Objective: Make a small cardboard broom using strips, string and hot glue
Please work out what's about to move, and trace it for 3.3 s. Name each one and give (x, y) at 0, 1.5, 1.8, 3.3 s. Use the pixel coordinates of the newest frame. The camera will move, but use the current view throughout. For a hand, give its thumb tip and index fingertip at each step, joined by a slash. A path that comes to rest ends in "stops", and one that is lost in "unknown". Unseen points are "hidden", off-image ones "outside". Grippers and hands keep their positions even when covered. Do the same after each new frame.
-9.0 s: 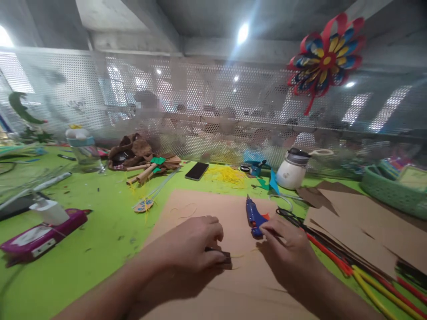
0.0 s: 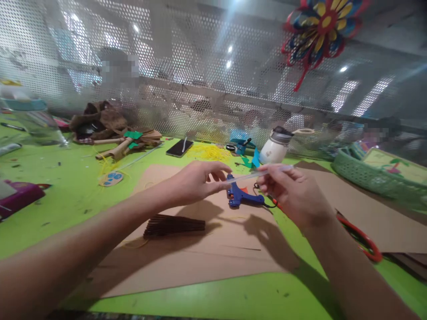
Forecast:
blue hot glue gun: (236, 194) (220, 158) (215, 166) (216, 168)
long translucent glue stick: (257, 174) (245, 178) (239, 185) (291, 203)
left hand: (228, 184)/(232, 177) (226, 173)/(233, 171) (226, 171)/(231, 176) (229, 193)/(221, 192)
right hand: (269, 168)/(262, 171) (222, 178)/(234, 174) (219, 184)/(226, 179) (304, 215)/(296, 196)

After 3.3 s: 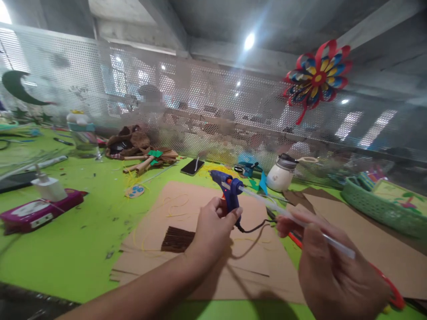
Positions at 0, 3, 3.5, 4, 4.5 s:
blue hot glue gun: (229, 188) (262, 244) (262, 245) (269, 257) (268, 267)
long translucent glue stick: (296, 220) hidden hidden hidden outside
left hand: (243, 211)/(235, 210) (265, 278)/(261, 274) (268, 282)/(264, 280) (282, 305)/(277, 298) outside/(282, 317)

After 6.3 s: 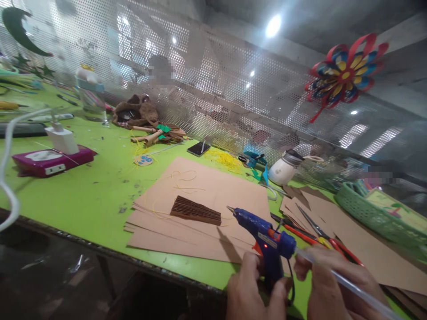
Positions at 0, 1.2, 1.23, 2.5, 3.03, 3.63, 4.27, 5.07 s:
blue hot glue gun: (266, 237) (262, 233) (261, 233) (258, 232) (256, 230) (256, 228) (259, 225) (255, 211)
long translucent glue stick: (348, 285) (350, 274) (350, 273) (353, 274) (352, 272) (353, 266) (305, 201) (305, 201)
left hand: (280, 280)/(272, 271) (278, 278)/(268, 268) (278, 277)/(268, 267) (277, 274)/(266, 267) (278, 273)/(266, 266) (276, 266)/(266, 260) unknown
right hand: (310, 260)/(300, 257) (317, 250)/(304, 255) (317, 250)/(304, 255) (309, 243)/(298, 247) (309, 242)/(295, 244) (304, 240)/(294, 238) (261, 238)/(248, 238) (259, 213)/(256, 235)

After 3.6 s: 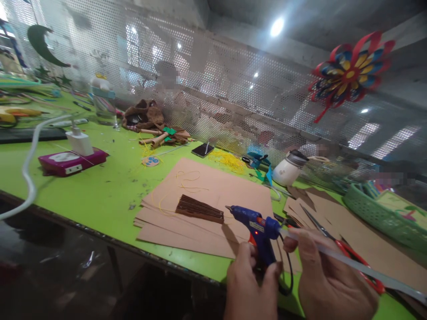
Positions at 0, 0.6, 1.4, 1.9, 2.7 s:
blue hot glue gun: (258, 227) (260, 223) (257, 210) stops
long translucent glue stick: (350, 262) (305, 199) stops
bundle of brown cardboard strips: (199, 210) (199, 210) (199, 210) (199, 210) (217, 214)
right hand: (303, 236)/(294, 236) (261, 235)/(249, 235) (260, 212)/(258, 233) (259, 218)/(265, 238) (259, 219)/(265, 240)

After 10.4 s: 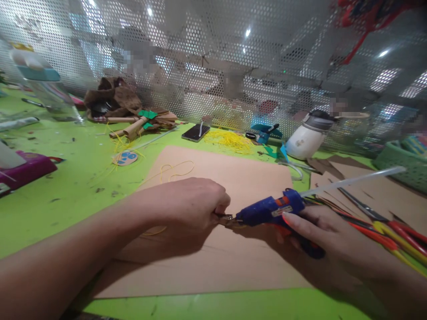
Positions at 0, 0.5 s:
blue hot glue gun: (276, 211) (291, 212)
right hand: (277, 217)/(285, 245) (292, 219)/(297, 246)

